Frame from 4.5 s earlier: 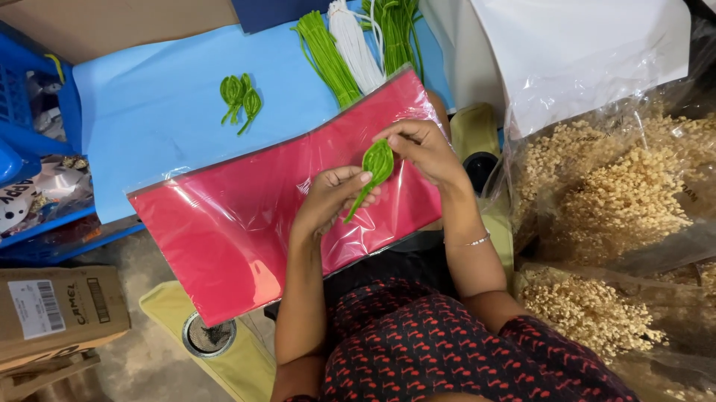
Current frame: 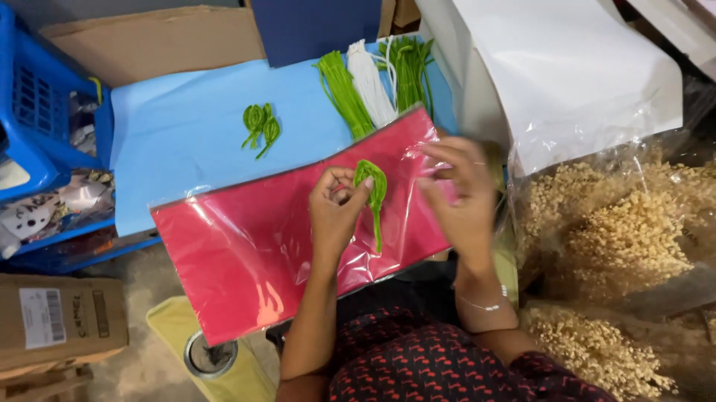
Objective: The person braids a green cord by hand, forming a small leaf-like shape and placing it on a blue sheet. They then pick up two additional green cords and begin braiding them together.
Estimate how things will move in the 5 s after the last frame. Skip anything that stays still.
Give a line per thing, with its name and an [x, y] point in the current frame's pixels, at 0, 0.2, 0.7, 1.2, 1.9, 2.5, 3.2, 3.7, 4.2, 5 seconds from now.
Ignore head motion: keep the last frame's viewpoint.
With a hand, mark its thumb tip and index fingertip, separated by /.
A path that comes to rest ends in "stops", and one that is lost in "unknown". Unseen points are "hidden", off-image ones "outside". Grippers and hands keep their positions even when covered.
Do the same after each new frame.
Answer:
green braided cord leaf: [371, 188] [368, 187] [362, 186] [339, 177] [329, 155] [365, 178] [378, 179] [376, 178] [342, 158] [338, 156]
left hand: [369, 182]/[358, 180] [368, 182]/[362, 171] [354, 182]/[356, 162] [332, 174]/[329, 155] [319, 151]/[318, 131] [368, 169]/[362, 153] [369, 173]/[377, 153] [382, 188]/[382, 183] [345, 170]/[335, 169] [358, 167]/[341, 177]
right hand: [418, 181]/[426, 162] [371, 186]/[373, 171] [379, 173]/[363, 164] [349, 210]/[347, 199] [354, 199]/[353, 199] [376, 175]/[377, 159] [382, 163]/[380, 161] [376, 163]/[376, 155] [399, 146]/[397, 131] [359, 189]/[352, 193]

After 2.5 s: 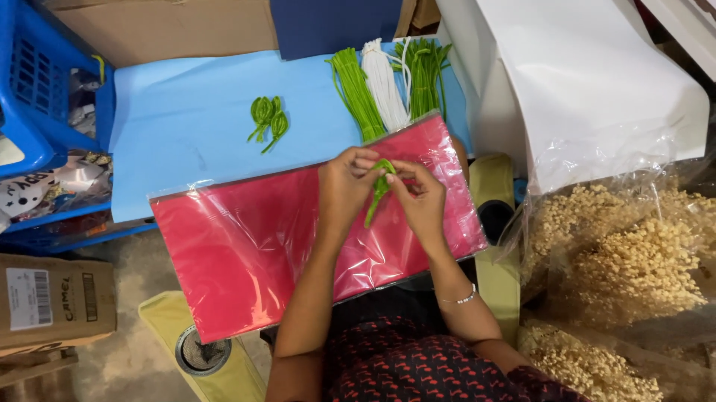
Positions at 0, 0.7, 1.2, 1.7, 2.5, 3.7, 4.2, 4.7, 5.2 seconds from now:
green braided cord leaf: [381, 182] [396, 184] [392, 182] [357, 158] [353, 155] [345, 152] [352, 156] [324, 142] [242, 89]
left hand: [383, 171]/[379, 154] [385, 175]/[395, 155] [395, 191]/[394, 185] [358, 170]/[348, 168] [372, 167]/[353, 177] [353, 162]/[354, 164] [359, 165]/[362, 162] [330, 147]/[332, 150] [248, 101]/[235, 114]
right hand: [391, 178]/[394, 161] [398, 167]/[397, 164] [391, 166]/[392, 157] [417, 149]/[416, 134] [371, 190]/[364, 194] [373, 200]/[369, 196] [364, 203]/[365, 200] [369, 191]/[362, 194] [422, 66]/[411, 73]

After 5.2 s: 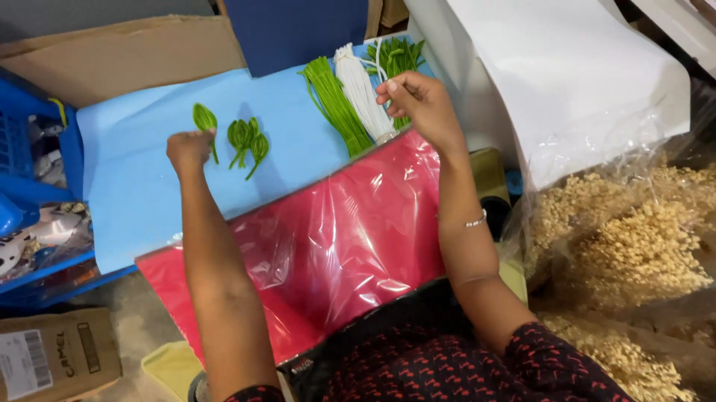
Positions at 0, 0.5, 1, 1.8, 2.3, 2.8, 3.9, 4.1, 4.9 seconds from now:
green braided cord leaf: [206, 121] [218, 149] [211, 140] stops
pair of green cords: hidden hidden hidden hidden [423, 40] [363, 54] [325, 209] [327, 216] [349, 233]
single green cord: hidden hidden hidden hidden hidden hidden [386, 27] [375, 62] [319, 227]
left hand: [214, 130]/[203, 146] [215, 158]/[204, 163] [273, 131]/[269, 124] [402, 145]/[410, 125] [405, 143]/[409, 119] [374, 56]/[389, 49] [330, 209]/[325, 224] [331, 212]/[327, 224] [329, 232]/[320, 213]
right hand: [389, 84]/[379, 92] [401, 73]/[407, 73] [407, 102]/[415, 102] [412, 90]/[410, 97] [445, 57]/[451, 66] [404, 82]/[401, 89] [420, 44]/[421, 47] [404, 67]/[401, 69] [367, 238]/[358, 236]

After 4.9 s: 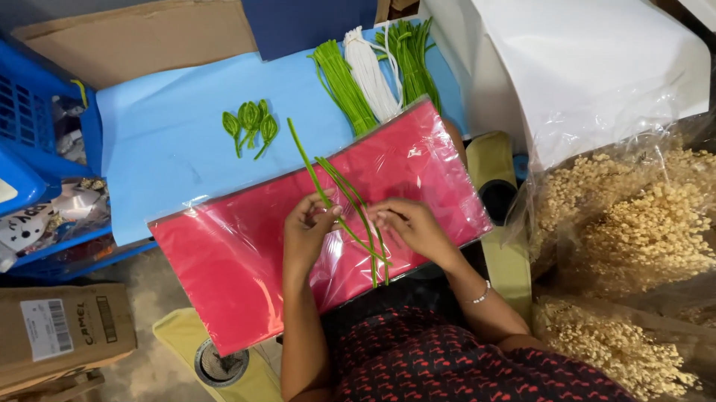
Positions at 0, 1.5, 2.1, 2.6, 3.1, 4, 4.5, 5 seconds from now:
single green cord: [328, 204] [301, 249] [289, 254] [293, 248] [335, 276] [354, 266] [377, 264] [384, 266]
left hand: [338, 209]/[330, 190] [263, 194]/[263, 189] [240, 196]/[242, 201] [242, 183]/[243, 185] [326, 182]/[314, 171] [362, 199]/[356, 188] [383, 203]/[379, 193] [391, 204]/[388, 190]
right hand: [376, 217]/[367, 215] [344, 315]/[357, 311] [350, 326]/[352, 322] [352, 336]/[356, 331] [373, 264]/[368, 266] [359, 190]/[360, 171] [385, 188]/[383, 175] [392, 189]/[391, 170]

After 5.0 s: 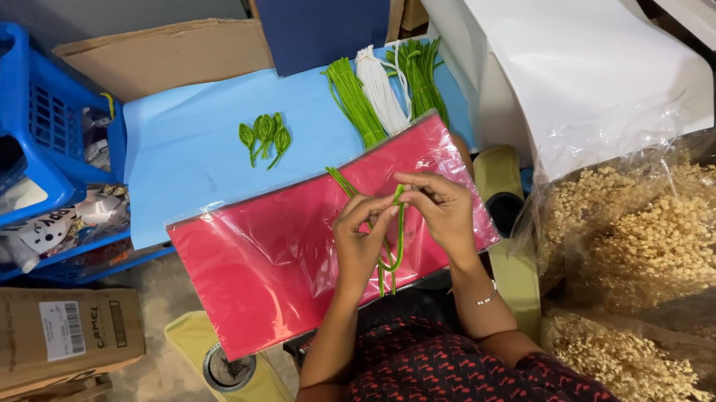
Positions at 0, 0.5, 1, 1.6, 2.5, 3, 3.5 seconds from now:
single green cord: [390, 268] [395, 239] [404, 193] [414, 219] [433, 212] [418, 202] [397, 200]
left hand: [398, 208]/[395, 194] [395, 210]/[396, 198] [400, 229]/[404, 212] [418, 244]/[423, 227] [406, 242]/[405, 237] [388, 229]/[384, 225] [363, 221]/[348, 208]
right hand: [399, 194]/[399, 176] [424, 184]/[425, 178] [470, 168]/[471, 168] [455, 195]/[457, 194] [500, 172]/[499, 173] [484, 162]/[483, 166] [462, 168]/[460, 171]

